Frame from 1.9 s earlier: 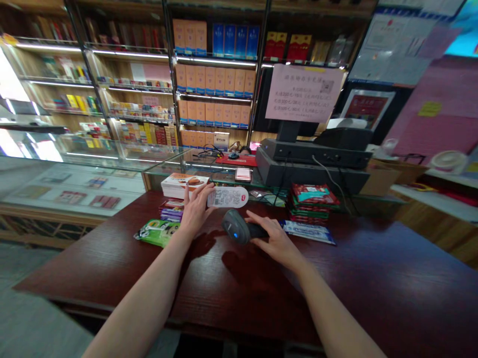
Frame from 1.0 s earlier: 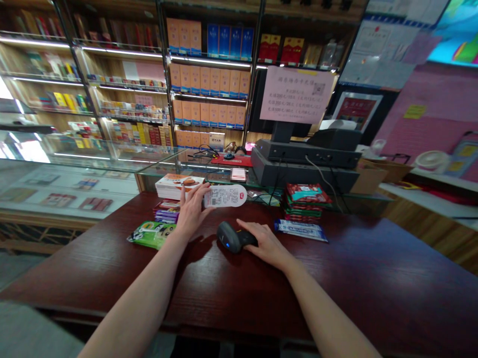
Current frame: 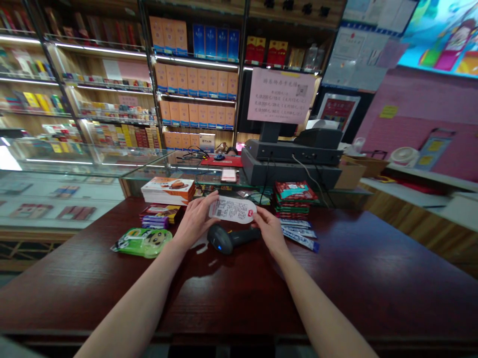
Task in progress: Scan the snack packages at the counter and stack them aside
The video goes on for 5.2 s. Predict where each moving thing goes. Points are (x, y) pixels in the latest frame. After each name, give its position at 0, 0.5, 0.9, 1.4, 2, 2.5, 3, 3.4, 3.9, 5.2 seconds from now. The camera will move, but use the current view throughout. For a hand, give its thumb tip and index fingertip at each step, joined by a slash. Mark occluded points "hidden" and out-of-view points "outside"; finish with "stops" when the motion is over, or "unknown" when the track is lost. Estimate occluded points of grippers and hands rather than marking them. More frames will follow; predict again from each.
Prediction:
colorful oval snack pack with white back: (233, 209) (231, 206) (234, 205) (222, 201) (165, 208) (144, 225) (140, 236) stops
left hand: (217, 218)/(219, 197) (214, 213)/(211, 192) (218, 212)/(214, 194) (205, 203)/(201, 190) (129, 204)/(141, 205) (100, 222)/(116, 225) (101, 232)/(111, 239) (105, 232)/(112, 241) (108, 227)/(111, 226) (245, 208)/(244, 207)
right hand: (252, 213)/(250, 205) (250, 213)/(249, 206) (253, 214)/(253, 204) (241, 212)/(241, 201) (188, 225)/(190, 206) (166, 244)/(168, 220) (161, 259)/(159, 231) (161, 261)/(160, 230) (167, 251)/(164, 223) (284, 222)/(280, 209)

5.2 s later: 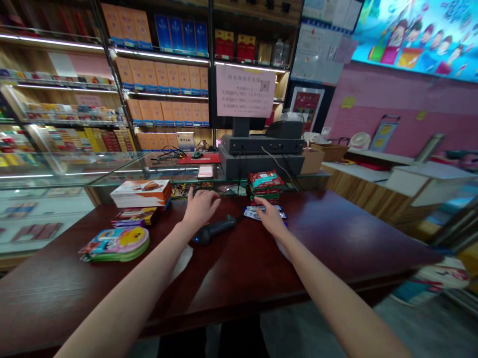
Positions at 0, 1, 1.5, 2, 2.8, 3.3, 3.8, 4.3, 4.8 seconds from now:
red and teal snack packet: (265, 180) (265, 180) (264, 178) (263, 180) (218, 181) (205, 184) (207, 186) (207, 196) (207, 195)
left hand: (219, 200)/(219, 200) (256, 199)/(254, 196) (263, 192)/(257, 183) (263, 192)/(257, 182) (208, 191)/(209, 184) (192, 193)/(194, 188) (195, 203)/(196, 191) (190, 201)/(195, 199) (190, 195)/(191, 193)
right hand: (257, 208)/(253, 197) (282, 196)/(280, 191) (277, 186)/(277, 178) (276, 188)/(274, 180) (233, 194)/(230, 181) (223, 203)/(219, 184) (227, 199)/(221, 184) (224, 198)/(222, 191) (220, 197)/(221, 195)

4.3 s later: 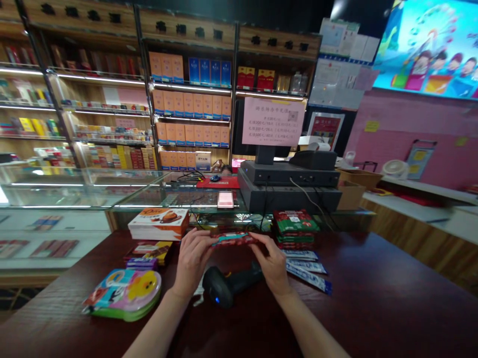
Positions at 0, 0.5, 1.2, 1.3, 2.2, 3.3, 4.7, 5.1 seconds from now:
dark gray barcode scanner: (226, 285) (226, 285) (226, 285) (226, 285) (226, 285) (226, 285) (236, 256) (239, 252)
red and teal snack packet: (232, 240) (231, 238) (235, 245) (237, 244) (233, 243) (212, 235) (206, 232) (206, 233)
left hand: (213, 246)/(218, 243) (213, 238)/(214, 234) (218, 241)/(226, 231) (223, 244)/(228, 229) (222, 253)/(225, 223) (206, 249)/(205, 221) (200, 244)/(199, 219) (199, 244)/(198, 220)
right hand: (253, 244)/(250, 236) (247, 242)/(248, 239) (250, 235)/(254, 234) (252, 234)/(256, 234) (251, 234)/(252, 230) (243, 268)/(234, 243) (247, 268)/(241, 234) (251, 266)/(247, 231)

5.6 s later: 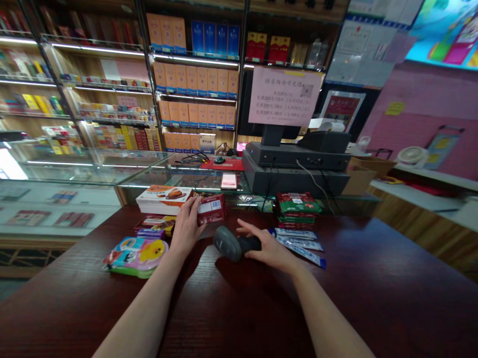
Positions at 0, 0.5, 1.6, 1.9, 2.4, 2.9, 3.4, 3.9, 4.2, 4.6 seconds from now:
dark gray barcode scanner: (233, 244) (228, 260) stops
red and teal snack packet: (210, 210) (211, 209) (227, 219) (227, 217) (223, 210) (216, 208) (212, 212) (207, 217) stops
left hand: (204, 219)/(202, 197) (206, 221)/(203, 197) (214, 230)/(220, 204) (215, 229)/(218, 203) (211, 217)/(210, 202) (207, 217)/(208, 205) (202, 227)/(207, 212) (194, 232)/(203, 219) (193, 232)/(201, 219) (198, 229)/(201, 218)
right hand: (247, 254)/(238, 220) (241, 270)/(226, 239) (242, 221)/(243, 222) (242, 218)/(243, 221) (240, 212)/(236, 212) (232, 211)/(228, 214) (223, 223)/(220, 217) (218, 228)/(216, 221) (217, 227)/(215, 220) (217, 225)/(215, 217)

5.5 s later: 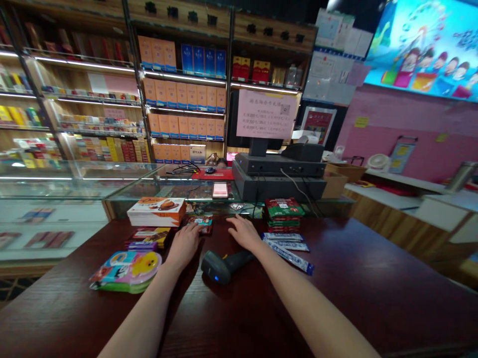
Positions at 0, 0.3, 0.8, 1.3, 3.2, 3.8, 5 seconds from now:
red and green snack packet: (284, 207) (284, 207) (284, 207) (282, 207) (242, 214) (223, 214) (221, 221)
left hand: (197, 233)/(203, 227) (204, 228)/(211, 222) (242, 219)/(249, 213) (276, 219)/(271, 205) (228, 221)/(230, 216) (209, 230)/(211, 216) (208, 224)/(209, 222)
right hand: (230, 230)/(226, 220) (253, 221)/(247, 213) (281, 216)/(276, 207) (293, 213)/(292, 204) (251, 225)/(250, 213) (236, 233)/(233, 215) (239, 224)/(236, 220)

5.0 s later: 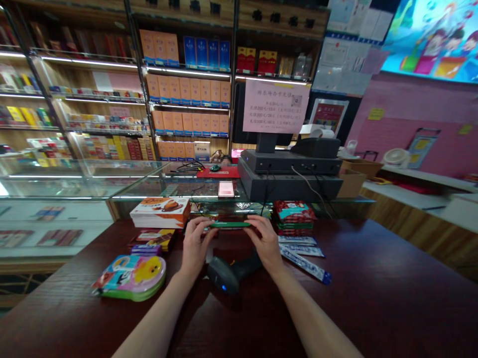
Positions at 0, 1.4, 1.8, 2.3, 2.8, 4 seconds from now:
dark gray barcode scanner: (230, 273) (230, 273) (230, 273) (230, 273) (230, 273) (233, 242)
red and green snack packet: (228, 225) (228, 228) (227, 230) (219, 228) (210, 223) (205, 222)
left hand: (214, 228)/(215, 225) (221, 238)/(218, 209) (215, 238)/(216, 210) (208, 237)/(212, 212) (201, 234)/(204, 210) (196, 234)/(199, 210)
right hand: (247, 228)/(244, 223) (244, 222)/(245, 221) (241, 225)/(239, 221) (241, 229)/(240, 211) (251, 279)/(233, 244) (248, 253)/(239, 224)

